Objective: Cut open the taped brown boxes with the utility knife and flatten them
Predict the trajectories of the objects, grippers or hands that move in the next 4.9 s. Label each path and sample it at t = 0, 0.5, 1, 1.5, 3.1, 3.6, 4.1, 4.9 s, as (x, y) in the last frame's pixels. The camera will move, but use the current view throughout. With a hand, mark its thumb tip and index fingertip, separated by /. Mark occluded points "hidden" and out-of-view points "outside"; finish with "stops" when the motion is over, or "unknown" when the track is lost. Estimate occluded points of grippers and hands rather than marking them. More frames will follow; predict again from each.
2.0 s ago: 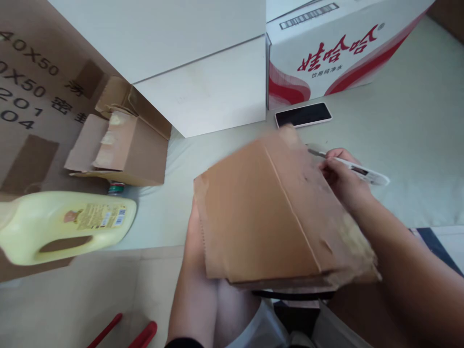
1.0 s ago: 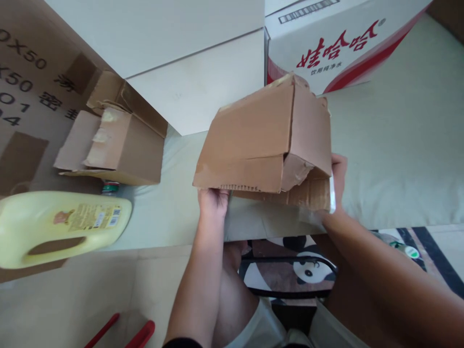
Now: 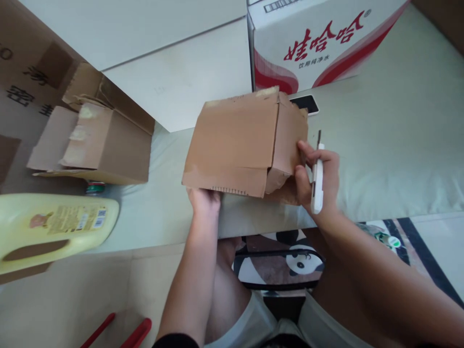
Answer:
white utility knife: (318, 181) (287, 176) (308, 165) (305, 176) hidden hidden (376, 122) (85, 163)
brown cardboard box with torn flaps: (246, 145) (235, 146) (240, 143) (233, 146) hidden hidden hidden hidden
taped brown cardboard box: (99, 145) (99, 145) (99, 145) (99, 145) (99, 145) (99, 145) (99, 145) (114, 146)
left hand: (196, 166)/(198, 162) (192, 166)/(195, 161) (203, 166)/(200, 165) (186, 165)/(191, 158) (175, 169)/(186, 168) (183, 169)/(191, 171) (167, 176)/(172, 180) (140, 199)/(138, 204)
right hand: (294, 169)/(307, 159) (270, 186)/(279, 165) (292, 170)/(305, 148) (279, 182)/(293, 158) unknown

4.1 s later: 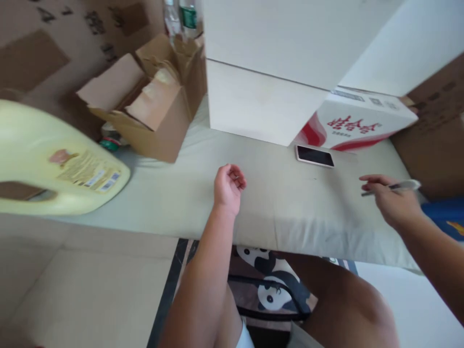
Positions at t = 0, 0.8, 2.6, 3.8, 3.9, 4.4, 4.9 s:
white utility knife: (397, 187) (155, 120) (363, 225) (393, 242) (383, 240) (369, 254) (366, 253)
taped brown cardboard box: (141, 111) (158, 115) (274, 181) (262, 211) (264, 209) (267, 203) (268, 202)
left hand: (229, 165)/(235, 171) (182, 176)/(183, 180) unknown
right hand: (366, 182)/(361, 181) (177, 132)/(165, 125) (340, 212)/(315, 211) (460, 246)/(370, 235) (396, 243)/(354, 232) (328, 228)/(327, 231) unknown

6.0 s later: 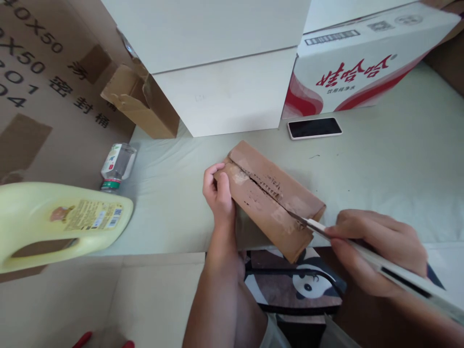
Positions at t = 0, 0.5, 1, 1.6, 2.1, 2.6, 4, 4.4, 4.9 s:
white utility knife: (384, 267) (393, 255) (368, 230) (354, 228) (351, 231) (347, 232) (347, 233) (344, 233) (343, 232)
right hand: (332, 230)/(330, 242) (371, 237)/(371, 255) (335, 220)/(341, 199) (318, 214)/(323, 199) (315, 216)/(322, 201) (315, 217)/(321, 202) (313, 218)/(320, 203) stops

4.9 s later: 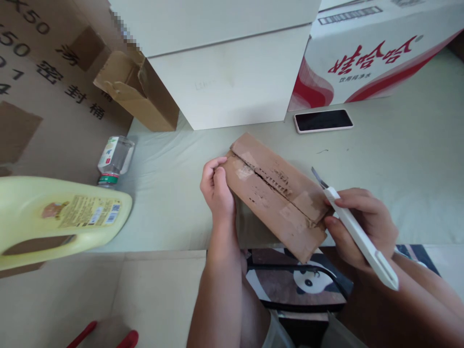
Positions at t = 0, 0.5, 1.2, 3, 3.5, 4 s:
white utility knife: (359, 235) (358, 235) (366, 237) (334, 234) (325, 224) (361, 222)
taped brown cardboard box: (277, 195) (277, 196) (277, 197) (244, 213) (244, 212) (279, 196)
left hand: (220, 167)/(225, 162) (220, 167)/(225, 162) (221, 167)/(225, 162) (193, 172)/(196, 168) (193, 173)/(193, 174) (222, 160)/(223, 165)
right hand: (322, 218)/(331, 204) (321, 216)/(328, 205) (324, 214)/(324, 210) (301, 225)/(307, 211) (295, 218)/(295, 216) (327, 226)/(332, 196)

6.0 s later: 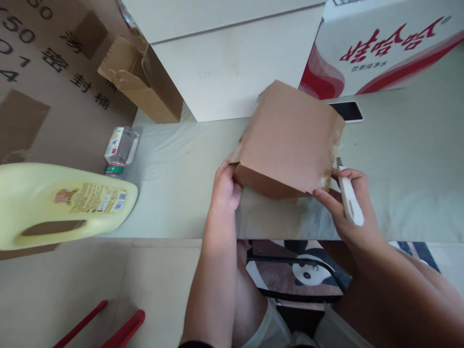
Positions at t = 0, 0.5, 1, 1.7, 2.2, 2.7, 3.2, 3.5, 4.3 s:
white utility knife: (349, 196) (388, 213) (355, 236) (399, 222) (387, 229) (334, 251) (315, 245) (309, 240) (387, 246)
taped brown cardboard box: (288, 142) (253, 100) (300, 112) (308, 117) (310, 118) (311, 120) (307, 115) (306, 114) (278, 107)
left hand: (240, 163)/(240, 156) (224, 173)/(211, 157) (258, 171)/(257, 158) (272, 172)/(272, 163) (280, 172)/(275, 162) (275, 174)/(273, 163) (282, 174)/(277, 164) (287, 176)/(279, 167) (224, 165)/(222, 154)
right hand: (314, 191)/(337, 179) (375, 201)/(366, 183) (312, 225)/(319, 207) (361, 196)/(345, 186) (322, 189)/(330, 200) (299, 214)/(316, 224) (291, 213)/(290, 217) (280, 212)/(291, 216) (334, 210)/(354, 215)

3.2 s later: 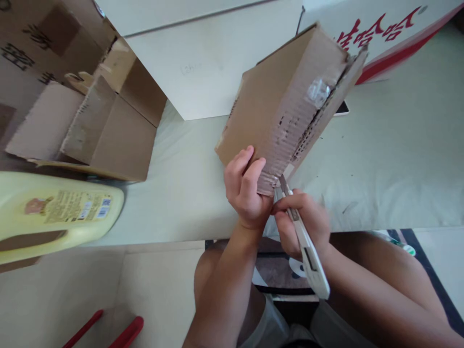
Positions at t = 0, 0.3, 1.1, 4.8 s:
white utility knife: (304, 242) (298, 236) (372, 238) (448, 194)
taped brown cardboard box: (290, 108) (289, 107) (262, 101) (280, 152)
left hand: (269, 170)/(264, 161) (274, 172)/(265, 163) (210, 164)/(207, 153) (194, 157)/(206, 151)
right hand: (280, 210)/(279, 214) (270, 210)/(279, 213) (321, 205)/(340, 209) (372, 164)/(371, 183)

